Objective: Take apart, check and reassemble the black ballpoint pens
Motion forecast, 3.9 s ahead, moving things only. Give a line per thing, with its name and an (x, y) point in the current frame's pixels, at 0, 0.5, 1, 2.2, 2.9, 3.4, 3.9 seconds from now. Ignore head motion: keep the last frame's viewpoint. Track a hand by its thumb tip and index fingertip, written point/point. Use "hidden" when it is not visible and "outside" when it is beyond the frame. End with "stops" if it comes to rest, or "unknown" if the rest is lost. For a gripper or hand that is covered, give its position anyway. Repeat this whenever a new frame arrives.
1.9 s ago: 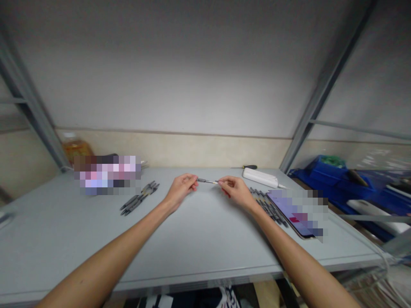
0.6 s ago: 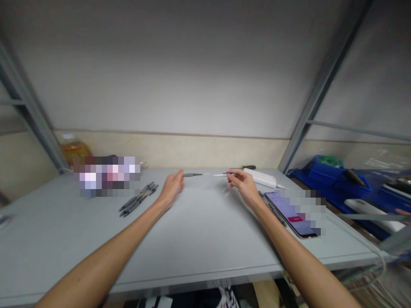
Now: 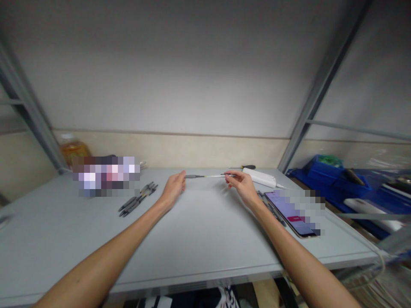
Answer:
left hand: (188, 171)/(182, 182) (186, 171)/(183, 182) (187, 171)/(182, 182) (196, 179)/(192, 180) (196, 180)/(192, 181) stops
right hand: (225, 176)/(224, 174) (225, 176)/(224, 175) (225, 176)/(225, 175) (221, 181)/(219, 174) (219, 182)/(219, 178) (218, 184)/(217, 177) (218, 184)/(216, 183)

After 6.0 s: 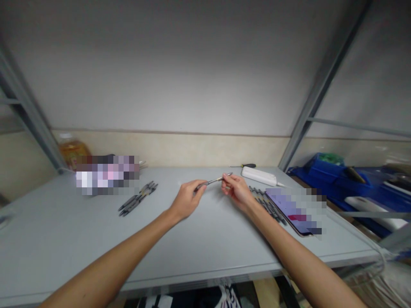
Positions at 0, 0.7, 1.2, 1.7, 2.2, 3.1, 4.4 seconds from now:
black ballpoint pen: (213, 181) (212, 182) (237, 189) (238, 190) (240, 191) (239, 191) (233, 187)
left hand: (205, 187)/(208, 185) (207, 189)/(207, 191) (204, 192)/(203, 190) (193, 190)/(192, 189) (191, 191)/(192, 194) stops
right hand: (223, 175)/(224, 183) (221, 176)/(221, 181) (245, 165)/(244, 178) (246, 167)/(249, 179) (248, 165)/(248, 178) (245, 166)/(246, 179) (231, 187)/(232, 188)

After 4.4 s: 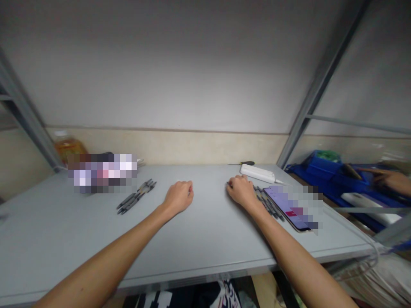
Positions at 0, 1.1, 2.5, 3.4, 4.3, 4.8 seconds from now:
black ballpoint pen: (231, 184) (240, 183) hidden hidden hidden hidden
black ballpoint pen: hidden hidden hidden hidden (171, 176) (206, 186)
left hand: (191, 190)/(191, 193) (191, 190)/(191, 193) (158, 185)/(162, 179) (160, 181)/(165, 178) (168, 179)/(166, 181) (205, 189)/(208, 189)
right hand: (230, 185)/(230, 185) (240, 186)/(238, 183) (233, 183)/(233, 181) (230, 185)/(231, 183) (229, 186)/(229, 184) (211, 194)/(207, 185)

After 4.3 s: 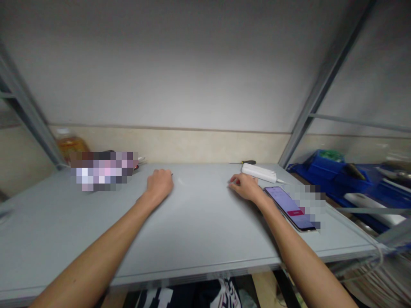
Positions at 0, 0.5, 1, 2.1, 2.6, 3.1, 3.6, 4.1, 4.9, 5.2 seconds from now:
black ballpoint pen: (172, 175) (208, 185) (210, 183) (212, 193) (212, 193) (215, 193) (213, 190) (214, 189) (208, 182) (209, 183)
left hand: (169, 177)/(167, 179) (207, 187)/(210, 187) (206, 188)/(205, 187) (210, 195)/(206, 197) (207, 194)/(207, 195) (208, 195)/(209, 195) (212, 192)/(209, 200) (210, 190)/(211, 191) (202, 182)/(203, 183) (200, 179)/(200, 187)
right hand: (230, 184)/(231, 183) (213, 192)/(208, 184) (218, 179)/(219, 183) (212, 194)/(217, 196) (211, 195)/(215, 198) (212, 194)/(217, 196) (214, 189)/(217, 193) (216, 185)/(221, 190) (213, 185)/(213, 187) (214, 187)/(213, 186)

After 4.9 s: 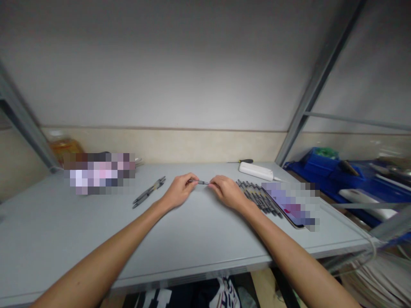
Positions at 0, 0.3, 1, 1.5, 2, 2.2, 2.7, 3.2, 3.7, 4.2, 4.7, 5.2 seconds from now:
black ballpoint pen: (204, 182) (205, 183) (205, 180) (206, 178) (207, 177) (207, 176) (206, 177) (204, 175) (204, 172) (204, 172) (205, 175) (205, 178)
left hand: (198, 182)/(199, 183) (196, 180)/(196, 187) (196, 176)/(195, 179) (194, 176)/(193, 178) (196, 177)/(194, 177) (195, 175)/(193, 180) (192, 171)/(185, 186) (187, 169)/(182, 185) (184, 168)/(180, 183) (185, 169)/(181, 183) (188, 170)/(183, 185) (191, 172)/(185, 186)
right hand: (209, 185)/(210, 187) (210, 187)/(209, 186) (212, 181)/(214, 188) (213, 181)/(213, 178) (215, 177)/(215, 174) (216, 178)/(216, 174) (215, 179)/(216, 175) (218, 175)/(219, 171) (225, 169)/(224, 166) (223, 170)/(222, 168) (218, 174)/(217, 171) (214, 179)/(213, 175)

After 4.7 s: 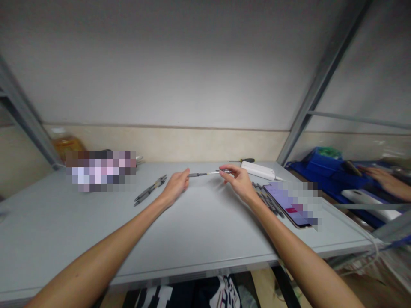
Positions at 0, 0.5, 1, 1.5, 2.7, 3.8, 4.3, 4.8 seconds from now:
black ballpoint pen: (207, 174) (207, 177) (207, 177) (207, 175) (207, 177) stops
left hand: (190, 168)/(185, 183) (193, 170)/(187, 184) (197, 176)/(194, 176) (196, 175)/(192, 175) (198, 179)/(192, 179) (198, 180)/(195, 189) (200, 183)/(199, 190) (197, 180)/(199, 185)
right hand: (220, 172)/(219, 170) (216, 177)/(215, 173) (219, 170)/(218, 185) (220, 169)/(218, 181) (218, 174)/(220, 184) (214, 182)/(212, 181) (215, 176)/(223, 191) (215, 178)/(215, 188)

